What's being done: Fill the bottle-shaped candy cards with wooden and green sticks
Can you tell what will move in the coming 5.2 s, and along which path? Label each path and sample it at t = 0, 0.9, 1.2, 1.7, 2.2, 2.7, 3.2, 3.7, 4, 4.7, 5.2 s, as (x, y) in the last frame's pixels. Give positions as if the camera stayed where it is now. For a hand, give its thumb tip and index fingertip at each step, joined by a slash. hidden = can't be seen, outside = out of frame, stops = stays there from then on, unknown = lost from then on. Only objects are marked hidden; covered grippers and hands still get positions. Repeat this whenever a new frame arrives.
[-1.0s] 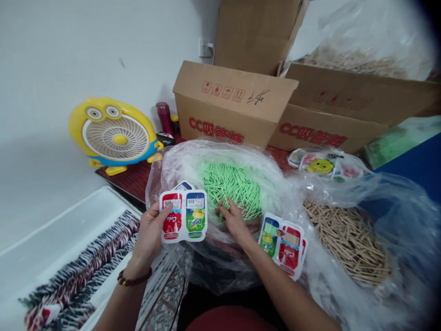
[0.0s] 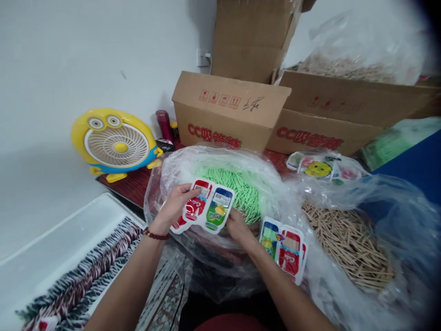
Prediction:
cola and lemon bottle-shaped candy pouch: (207, 206) (191, 231) (194, 247) (225, 262) (243, 270) (261, 279) (269, 273) (261, 269) (263, 258) (281, 259) (286, 255)
bunch of green candy sticks: (225, 208) (226, 207) (224, 211) (236, 214) (254, 227) (287, 219) (275, 229) (267, 242) (276, 241) hidden hidden
left hand: (204, 194)/(207, 192) (188, 210)/(189, 204) (191, 223)/(191, 216) (224, 236)/(223, 237) (244, 244)/(240, 247) (252, 247)/(252, 254) (258, 248)/(258, 249) (250, 233)/(251, 237) (251, 231)/(254, 237) (273, 253)/(272, 241) (285, 255)/(280, 243)
right hand: (219, 207)/(217, 206) (222, 210)/(221, 208) (222, 212)/(220, 210) (231, 219)/(229, 220) (251, 230)/(244, 231) (283, 212)/(278, 216) (269, 231)/(265, 228) (267, 247)/(255, 225) (271, 245)/(259, 237) (290, 234)/(276, 223) (295, 243)/(291, 246)

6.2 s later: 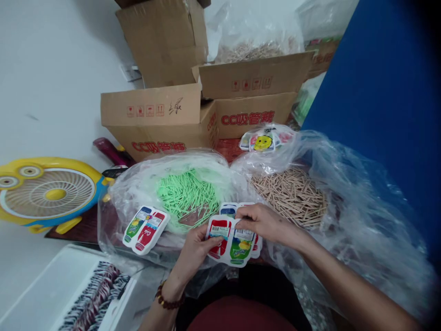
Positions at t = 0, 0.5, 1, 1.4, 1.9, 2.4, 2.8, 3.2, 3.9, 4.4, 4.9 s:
cola and lemon bottle-shaped candy pouch: (232, 241) (230, 250) (235, 252) (241, 250) (251, 255) (249, 250) (250, 257) (248, 258) (245, 257) (249, 256) (255, 255)
bunch of wood-colored sticks: hidden hidden hidden hidden hidden hidden hidden (291, 194) (302, 190) (296, 195) (292, 199)
left hand: (225, 239)/(227, 232) (232, 240)/(225, 226) (238, 243)/(237, 244) (245, 241)/(243, 238) (254, 243)/(251, 242) (254, 240)/(254, 242) (255, 247)/(256, 246) (252, 249)/(255, 247) (250, 247)/(252, 246) (254, 247)/(256, 245) (259, 244)/(260, 239)
right hand: (237, 226)/(240, 228) (234, 232)/(234, 234) (238, 233)/(246, 237) (250, 234)/(257, 240) (259, 233)/(261, 237) (256, 233)/(256, 232) (289, 201)/(288, 196) (287, 199)/(287, 199) (298, 191)/(294, 193) (290, 196)/(290, 197) (291, 199)/(288, 201)

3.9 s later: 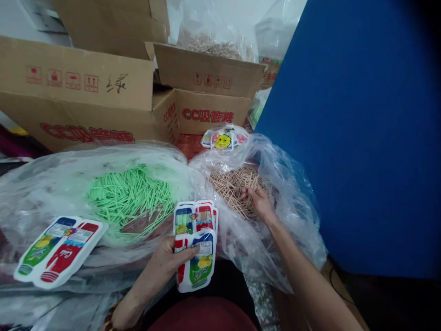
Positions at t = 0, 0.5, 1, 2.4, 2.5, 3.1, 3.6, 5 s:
cola and lemon bottle-shaped candy pouch: (196, 260) (199, 259) (205, 256) (233, 237) (233, 237) (235, 233) (237, 228) (226, 202)
bunch of wood-colored sticks: (251, 187) (246, 191) (243, 196) (252, 200) (252, 200) (258, 201) (258, 200) (234, 197)
left hand: (201, 249)/(205, 246) (204, 248)/(208, 245) (210, 244)/(212, 238) (242, 230)/(238, 227) (242, 230)/(238, 226) (245, 227)/(240, 228) (247, 221)/(244, 221) (231, 203)/(227, 207)
right hand: (248, 188)/(245, 189) (241, 193)/(242, 193) (242, 195)/(240, 197) (253, 190)/(249, 190) (254, 191)/(250, 191) (260, 192)/(258, 192) (254, 199)/(250, 198) (236, 195)/(233, 200)

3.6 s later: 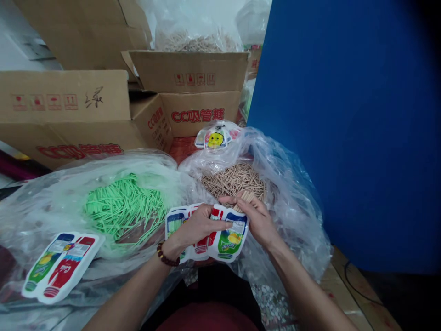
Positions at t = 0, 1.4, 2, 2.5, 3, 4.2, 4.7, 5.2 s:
cola and lemon bottle-shaped candy pouch: (224, 233) (210, 206) (206, 207) (194, 218) (190, 226) (178, 266) (188, 236) (189, 240)
stack of bottle-shaped candy pouches: (187, 228) (187, 228) (187, 228) (187, 228) (187, 228) (187, 228) (187, 228) (176, 240)
bunch of wood-colored sticks: (243, 200) (217, 200) hidden hidden hidden hidden hidden hidden
left hand: (233, 225)/(232, 224) (215, 206)/(213, 211) (211, 208)/(208, 212) (196, 203)/(196, 203) (194, 219)/(191, 213) (177, 254)/(178, 241) (179, 237)/(171, 217) (179, 243)/(164, 216)
right hand: (238, 200)/(235, 200) (219, 198)/(217, 203) (214, 202)/(218, 210) (230, 193)/(229, 191) (195, 222)/(194, 214) (191, 256)/(193, 254) (203, 229)/(210, 222) (197, 233)/(199, 225)

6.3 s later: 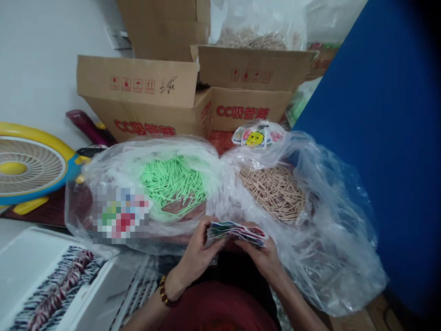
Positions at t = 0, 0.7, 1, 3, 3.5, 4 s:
stack of bottle-shaped candy pouches: (236, 233) (233, 232) (233, 232) outside outside outside
left hand: (224, 238)/(220, 221) (225, 238)/(220, 227) (223, 235)/(222, 230) outside unknown

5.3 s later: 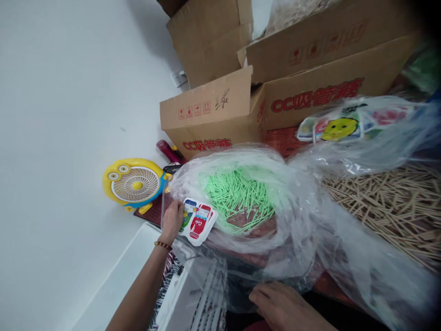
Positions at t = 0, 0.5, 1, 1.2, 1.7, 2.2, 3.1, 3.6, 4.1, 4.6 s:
cola and lemon bottle-shaped candy pouch: (196, 220) (195, 222) (186, 228) (233, 281) (251, 288) (252, 300) (256, 306) (258, 290) (240, 245) (247, 272)
clear plastic bag of green sticks: (236, 204) (236, 204) (236, 204) (236, 204) (236, 204) (236, 204) (236, 204) (236, 204) (228, 199) (232, 204)
left hand: (184, 206)/(185, 208) (184, 210)/(183, 210) (177, 215)/(178, 215) (225, 244)/(224, 251) (238, 259)/(235, 270) (238, 263)/(233, 276) (246, 276)/(247, 278) (245, 264)/(253, 271) (227, 232)/(233, 233) (238, 256)/(244, 257)
right hand: (263, 306)/(256, 309) (270, 306)/(259, 306) (265, 288)/(253, 278) (247, 257)/(243, 244) (249, 257)/(255, 264) (244, 259)/(257, 267) (249, 266)/(253, 272) (265, 227)/(263, 227) (258, 205)/(258, 207) (275, 216)/(275, 222)

